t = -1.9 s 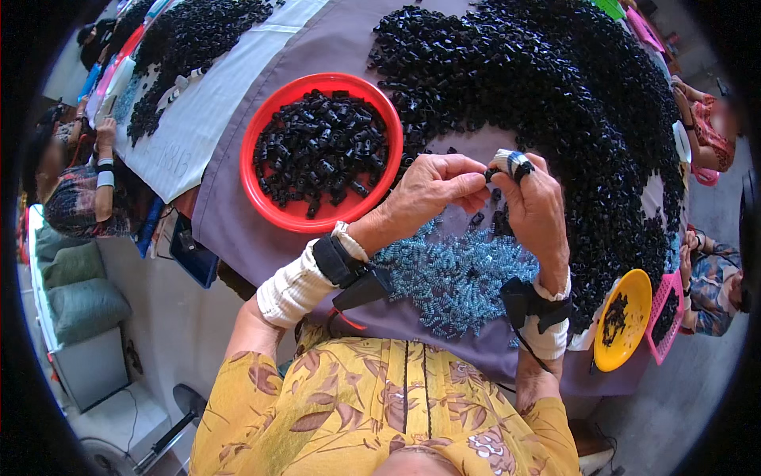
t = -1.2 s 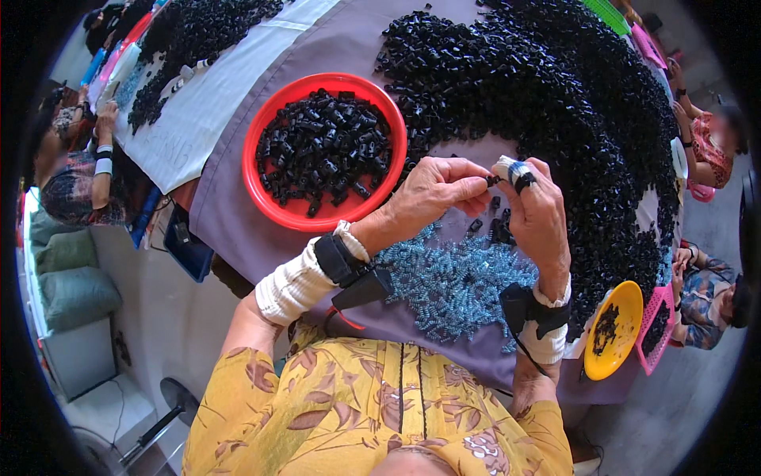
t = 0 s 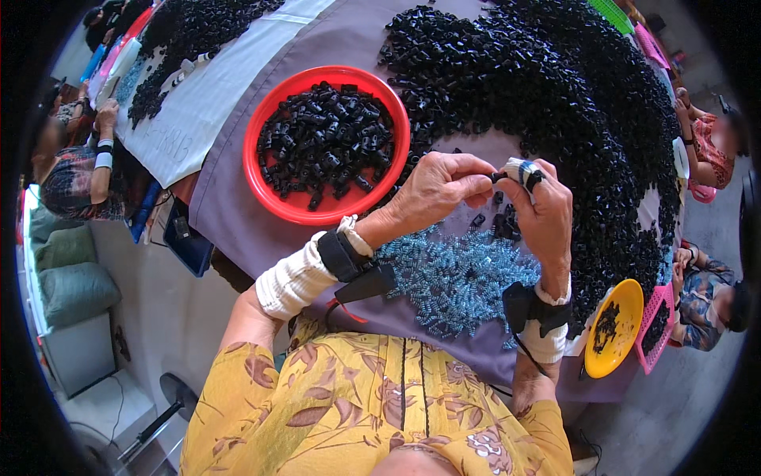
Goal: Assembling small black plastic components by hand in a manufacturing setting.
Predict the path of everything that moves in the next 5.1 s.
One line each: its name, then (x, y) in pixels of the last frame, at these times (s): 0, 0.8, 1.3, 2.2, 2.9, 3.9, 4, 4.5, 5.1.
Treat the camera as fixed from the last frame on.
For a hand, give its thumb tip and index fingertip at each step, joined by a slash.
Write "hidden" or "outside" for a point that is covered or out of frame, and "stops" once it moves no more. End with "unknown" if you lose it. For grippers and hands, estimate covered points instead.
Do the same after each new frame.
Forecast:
small black plastic clip: (497, 176) (492, 177) (487, 176) (479, 173) (480, 174) (487, 173) (486, 174) (487, 175) (491, 178)
left hand: (486, 182)/(494, 176) (481, 184)/(488, 176) (477, 180)/(486, 173) (467, 176)/(475, 173) (469, 179)/(478, 172) (477, 175)/(483, 174) (477, 170)/(485, 171) (479, 169)/(487, 172) (483, 171)/(490, 176)
right hand: (501, 182)/(509, 174) (501, 186)/(505, 180) (496, 183)/(501, 180) (493, 181)/(492, 179) (486, 183)/(489, 185) (475, 189)/(496, 183) (470, 183)/(497, 181) (468, 182)/(495, 178) (476, 178)/(496, 181)

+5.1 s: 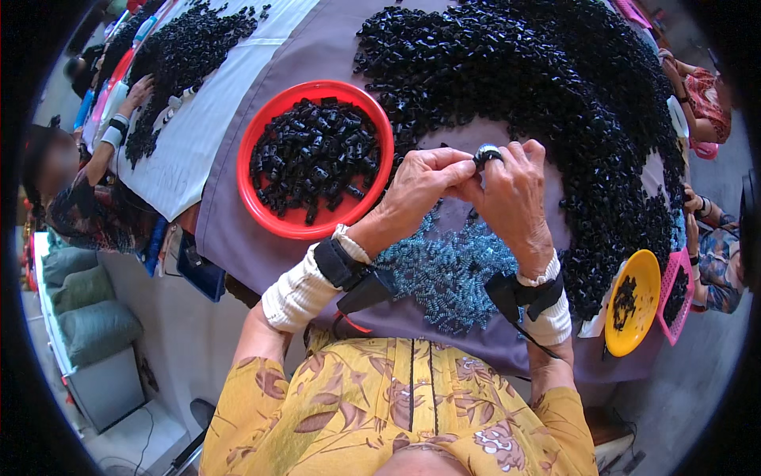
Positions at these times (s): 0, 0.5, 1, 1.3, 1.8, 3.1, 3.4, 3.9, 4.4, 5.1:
black plastic clip half: hidden hidden hidden hidden hidden hidden (468, 194) (452, 176) (434, 156) (455, 172)
left hand: (468, 162)/(477, 165) (469, 170)/(479, 173) (471, 169)/(479, 174) (465, 160)/(476, 175) (457, 153)/(468, 179) (310, 126)/(326, 139) (449, 174)/(452, 175) (409, 154)/(418, 154) (421, 150)/(432, 150) (454, 175)/(462, 166)
right hand: (463, 170)/(484, 170) (452, 181)/(482, 177) (459, 176)/(483, 174) (464, 175)/(484, 180) (462, 175)/(483, 182) (483, 209)/(487, 205) (480, 200)/(486, 190) (455, 223)/(452, 218) (485, 192)/(488, 187) (477, 179)/(486, 174)

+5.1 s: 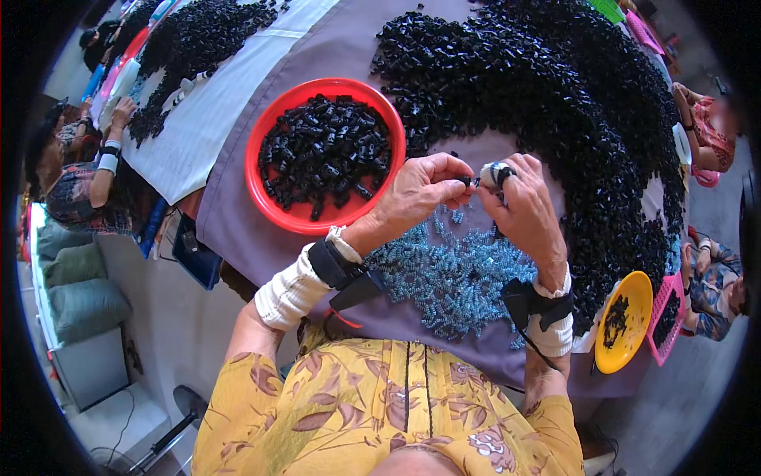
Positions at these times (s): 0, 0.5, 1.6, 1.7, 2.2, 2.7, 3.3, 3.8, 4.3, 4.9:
black plastic clip half: (464, 181) (470, 165) (466, 146) (469, 150) (475, 156) (479, 162) (482, 164) (481, 164) (480, 167) (475, 174)
black plastic clip half: hidden hidden hidden hidden (501, 163) (493, 161) (494, 165) (493, 162) (489, 168) (482, 174)
small bluish metal spring: (476, 182) (477, 165) (474, 145) (476, 148) (481, 155) hidden hidden hidden hidden hidden
left hand: (463, 184)/(471, 176) (470, 168)/(476, 162) (464, 155)/(471, 146) (465, 158)/(472, 149) (472, 161)/(481, 152) (482, 169)/(488, 159) (479, 173)/(487, 161) (477, 171)/(486, 160) (475, 173)/(484, 162) (471, 177)/(476, 171)
right hand: (484, 190)/(494, 186) (483, 168)/(494, 164) (484, 185)/(489, 182) (484, 186)/(490, 182) (492, 172)/(507, 156) (489, 170)/(504, 156) (493, 172)/(503, 163) (492, 171)/(505, 169) (489, 174)/(499, 175) (486, 183)/(492, 186)

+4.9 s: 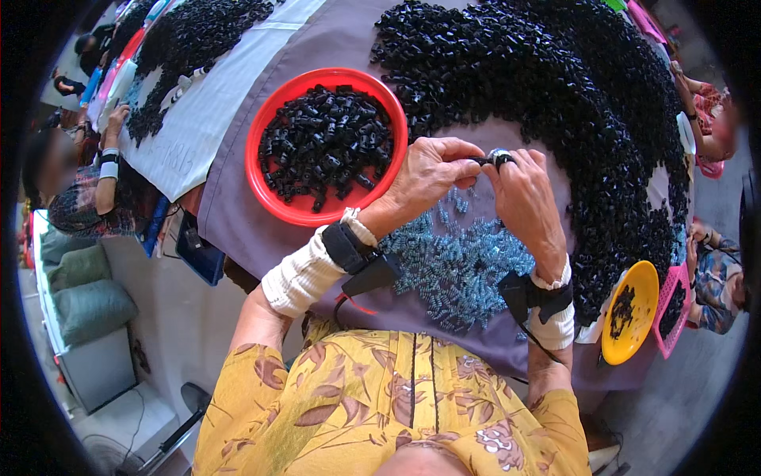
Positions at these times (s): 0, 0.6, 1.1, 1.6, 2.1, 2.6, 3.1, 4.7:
left hand: (475, 164)/(480, 158) (469, 178)/(476, 171) (469, 180)/(477, 175) (469, 172)/(475, 164) (473, 162)/(482, 170) (475, 164)/(482, 178) (472, 154)/(479, 181) (474, 164)/(479, 166)
right hand: (491, 171)/(497, 173) (489, 181)/(489, 180) (487, 183)/(492, 183) (480, 175)/(490, 177) (471, 172)/(491, 168) (468, 174)/(490, 174) (464, 174)/(485, 176) (488, 183)/(493, 170)

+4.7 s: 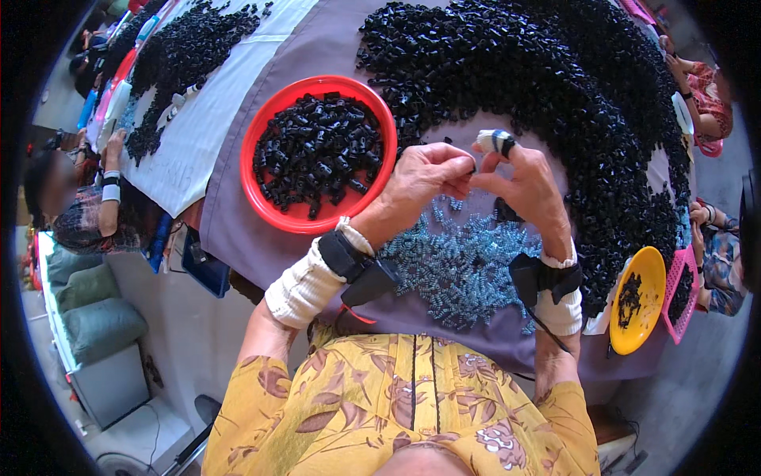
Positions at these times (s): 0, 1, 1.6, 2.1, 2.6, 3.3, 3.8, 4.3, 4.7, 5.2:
black plastic clip half: (471, 170) (462, 162) (472, 165) (477, 167) (473, 164) (468, 164) (469, 164) (434, 138) (433, 137) (439, 146)
small bluish metal spring: hidden (464, 168) (479, 167) hidden hidden hidden hidden (440, 138) (439, 139) (445, 142)
left hand: (467, 162)/(472, 163) (448, 157)/(458, 154) (472, 169)/(478, 160) (479, 173)/(483, 161) (475, 171)/(480, 158) (469, 169)/(471, 159) (471, 170)/(473, 161) (433, 144)/(437, 134) (430, 143)/(434, 135) (439, 150)/(440, 144)
right hand: (482, 179)/(487, 166) (470, 172)/(476, 167) (485, 163)/(484, 143) (485, 165)/(482, 144) (481, 158)/(477, 146) (478, 161)/(477, 154) (477, 162)/(480, 154) (476, 162)/(480, 158) (461, 153)/(473, 151) (465, 161)/(472, 158)

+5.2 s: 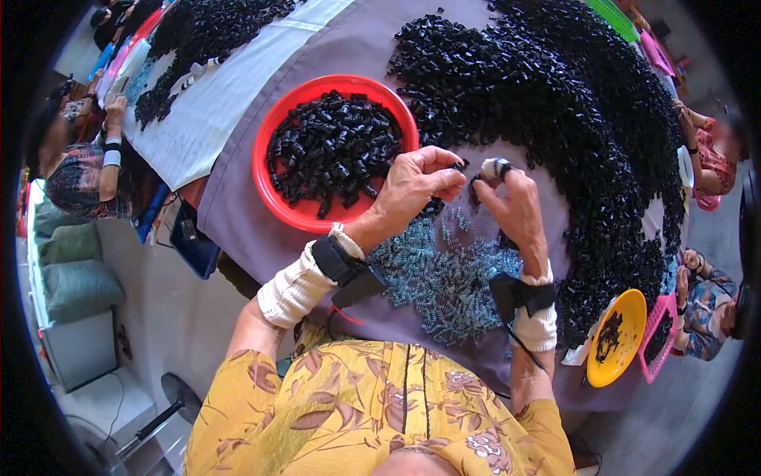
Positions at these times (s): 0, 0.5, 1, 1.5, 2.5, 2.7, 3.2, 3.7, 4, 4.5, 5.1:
black plastic clip half: (458, 167) (473, 179) (484, 181) (484, 187) (486, 187) (483, 187) (478, 190) (488, 193) (491, 197) (493, 196) hidden
black plastic clip half: (477, 180) (486, 180) (497, 181) (492, 187) (494, 185) (489, 186) (484, 191) (491, 192) (493, 196) (497, 194) hidden
small bluish metal spring: (464, 164) (478, 179) (490, 180) hidden hidden hidden hidden hidden hidden hidden hidden
left hand: (457, 171)/(458, 165) (474, 184)/(476, 177) (485, 187)/(488, 177) (487, 192)/(491, 181) (484, 196)/(490, 186) (482, 197)/(490, 185) (474, 198)/(482, 187) (481, 184)/(488, 192) (484, 187)/(490, 201) (478, 177)/(485, 200) (360, 112)/(385, 123)
right hand: (479, 185)/(485, 183) (479, 198)/(489, 192) (501, 188)/(507, 181) (501, 193)/(505, 184) (500, 195)/(502, 194) (498, 198)/(499, 198) (498, 204)/(497, 202) (480, 198)/(498, 194) (480, 201)/(497, 199) (485, 199)/(501, 203) (475, 172)/(485, 170)

